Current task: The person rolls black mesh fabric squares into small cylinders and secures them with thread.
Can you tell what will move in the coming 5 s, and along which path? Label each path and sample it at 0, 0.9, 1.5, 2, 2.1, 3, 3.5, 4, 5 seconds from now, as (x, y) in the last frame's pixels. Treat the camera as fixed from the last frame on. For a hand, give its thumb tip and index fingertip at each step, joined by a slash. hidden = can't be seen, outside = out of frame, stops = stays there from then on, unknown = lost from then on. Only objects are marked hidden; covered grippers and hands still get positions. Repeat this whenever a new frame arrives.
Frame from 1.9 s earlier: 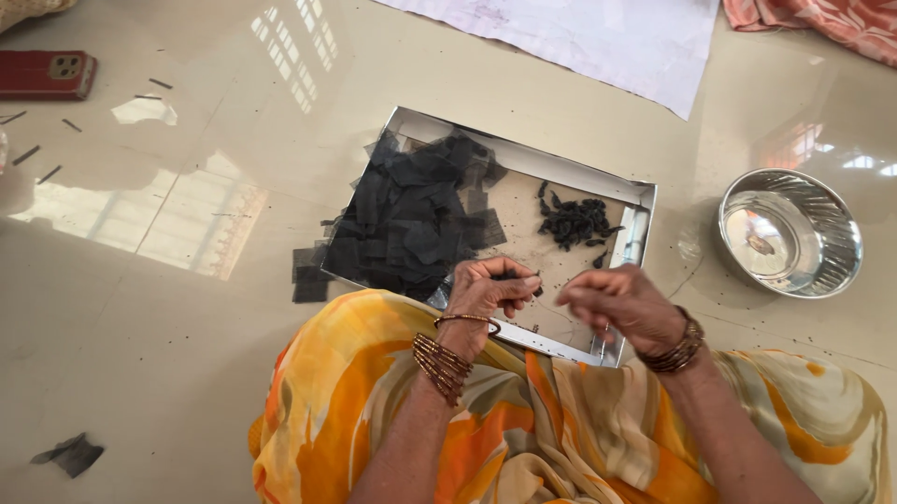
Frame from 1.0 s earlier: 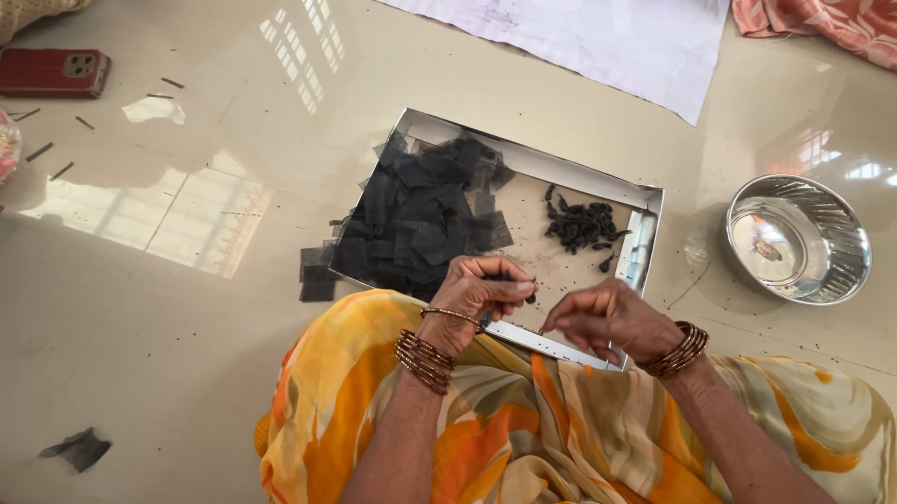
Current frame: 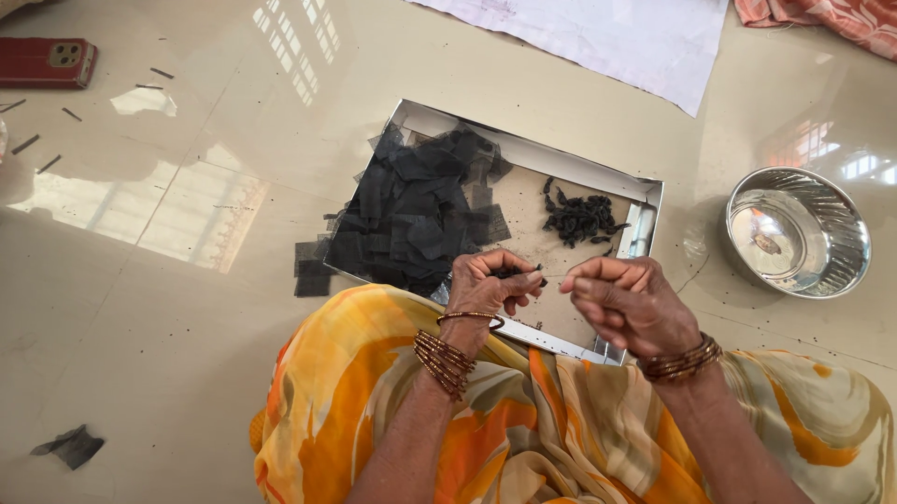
bunch of black mesh rolls: (510, 274) (528, 287) (529, 298) (530, 293) (524, 286) (535, 301) (465, 246) (455, 250) (513, 274)
left hand: (537, 276)/(534, 276) (552, 289)/(550, 287) (561, 315)/(560, 310) (560, 305)/(561, 298) (555, 299)/(556, 293) (556, 314)/(558, 307) (489, 249)/(487, 238) (477, 244)/(477, 241) (539, 287)/(528, 275)
right hand: (581, 286)/(565, 292) (617, 273)/(609, 284) (621, 262)/(611, 272) (594, 280)/(581, 256) (587, 305)/(564, 276) (594, 318)/(562, 288) (610, 302)/(592, 291) (632, 281)/(625, 271) (577, 298)/(539, 260)

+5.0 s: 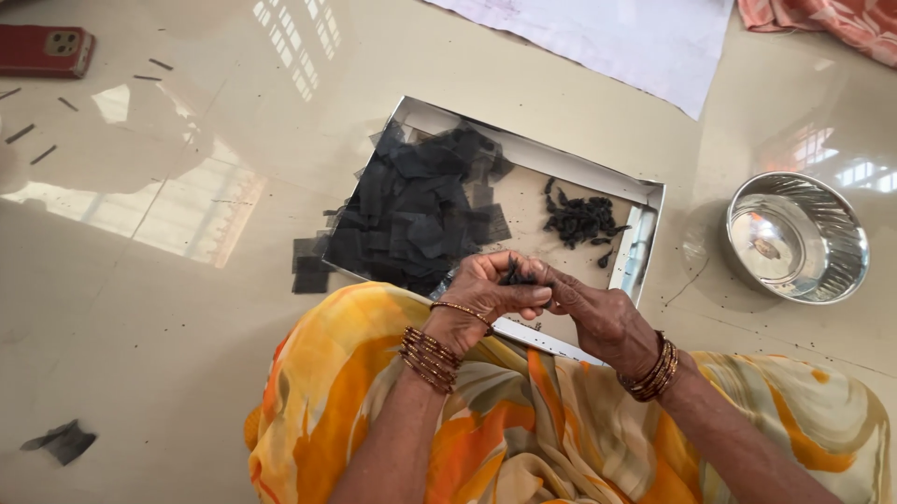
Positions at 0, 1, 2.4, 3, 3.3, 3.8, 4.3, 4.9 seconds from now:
bunch of black mesh rolls: (516, 276) (464, 247) (512, 291) (487, 263) (479, 263) (521, 269) (515, 266) (518, 278)
small black mesh roll: (603, 260) (603, 260) (603, 260) (603, 260) (585, 264) (554, 271) (545, 282) (553, 282)
left hand: (542, 288)/(531, 276) (491, 248)/(487, 241) (538, 305)/(532, 300) (501, 267)/(506, 262) (514, 276)/(500, 267) (554, 276)/(549, 269) (538, 271)/(527, 271) (553, 290)/(548, 285)
right hand: (580, 300)/(542, 262) (620, 316)/(603, 317) (560, 282)/(553, 304) (640, 248)/(634, 253) (599, 273)/(596, 265) (578, 273)/(570, 265) (554, 293)/(556, 270) (573, 293)/(563, 294)

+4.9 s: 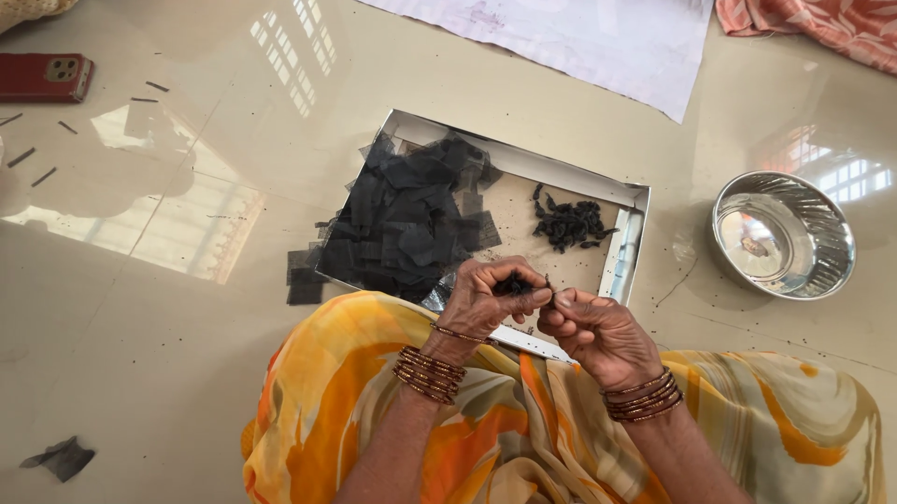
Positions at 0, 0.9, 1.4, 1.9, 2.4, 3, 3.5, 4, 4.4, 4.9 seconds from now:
bunch of black mesh rolls: (513, 286) (502, 284) (500, 278) (513, 285) (520, 293) (517, 288) (515, 296) (526, 308) (524, 295) (417, 242)
small black mesh roll: (548, 288) (534, 303) (532, 288) (549, 298) (552, 312) (549, 300) (551, 304) (554, 307) (556, 310) (534, 293)
left hand: (547, 297)/(543, 291) (523, 290)/(519, 287) (530, 282)/(525, 281) (539, 291)/(533, 288) (550, 306)/(548, 303) (544, 293)/(543, 288) (550, 307)/(544, 299) (550, 329)/(549, 316) (543, 307)/(544, 298) (435, 238)/(431, 231)
right hand: (568, 299)/(558, 300) (568, 289)/(559, 294) (577, 276)/(563, 284) (548, 313)/(532, 317) (575, 291)/(568, 301) (628, 277)/(617, 246) (589, 331)/(556, 287) (580, 341)/(553, 299) (590, 347)/(575, 315) (640, 289)/(648, 292)

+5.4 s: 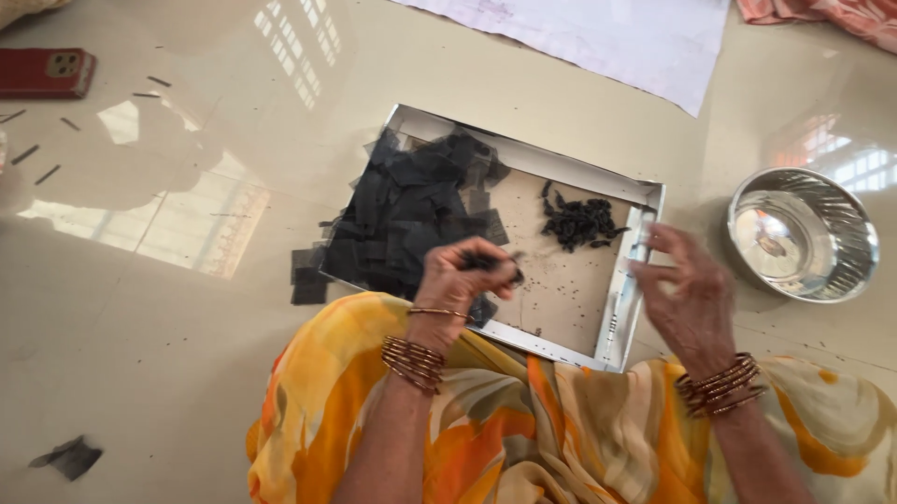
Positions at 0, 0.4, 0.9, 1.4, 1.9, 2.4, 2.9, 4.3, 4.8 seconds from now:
bunch of black mesh rolls: (484, 263) (471, 258) (508, 284) (511, 285) (461, 258) (478, 268) (436, 249) (488, 274) (508, 274)
small black mesh roll: (517, 273) (501, 268) (545, 305) (543, 298) hidden hidden hidden hidden hidden
small black mesh roll: hidden hidden hidden hidden hidden hidden hidden (580, 265) (557, 284)
left hand: (502, 265)/(499, 258) (494, 259)/(495, 257) (534, 294)/(529, 287) (534, 296)/(536, 288) (483, 254)/(480, 250) (500, 269)/(496, 266) (452, 246)/(459, 243) (517, 276)/(509, 279) (537, 276)/(535, 271)
right hand: (615, 270)/(610, 269) (603, 296)/(583, 294) (572, 318)/(546, 284) (572, 323)/(555, 292) (619, 310)/(605, 310) (681, 287)/(669, 291) (716, 265)/(710, 258) (591, 255)/(589, 254) (571, 273)/(569, 276)

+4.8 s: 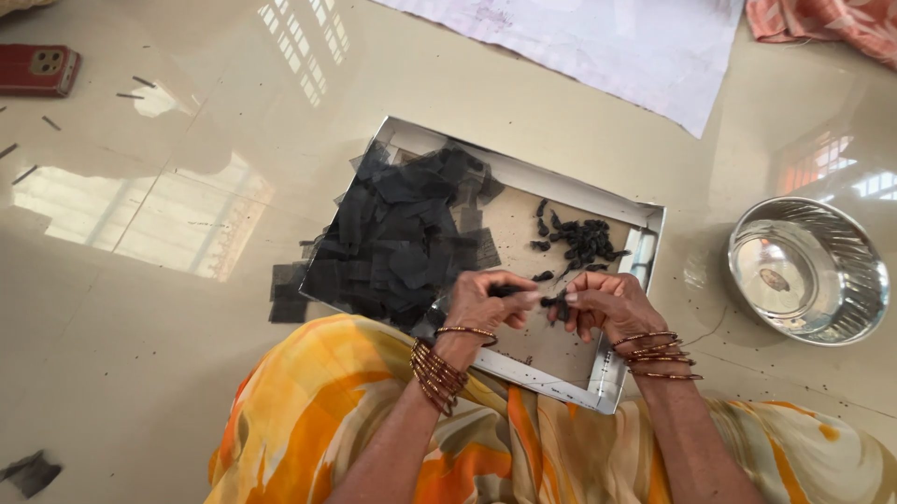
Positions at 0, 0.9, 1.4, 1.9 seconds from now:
small black mesh roll: (555, 302) (532, 302) (531, 293) hidden
right hand: (571, 293)/(569, 294) (537, 310)/(543, 283) (547, 304)/(539, 292) (540, 303)/(534, 300)

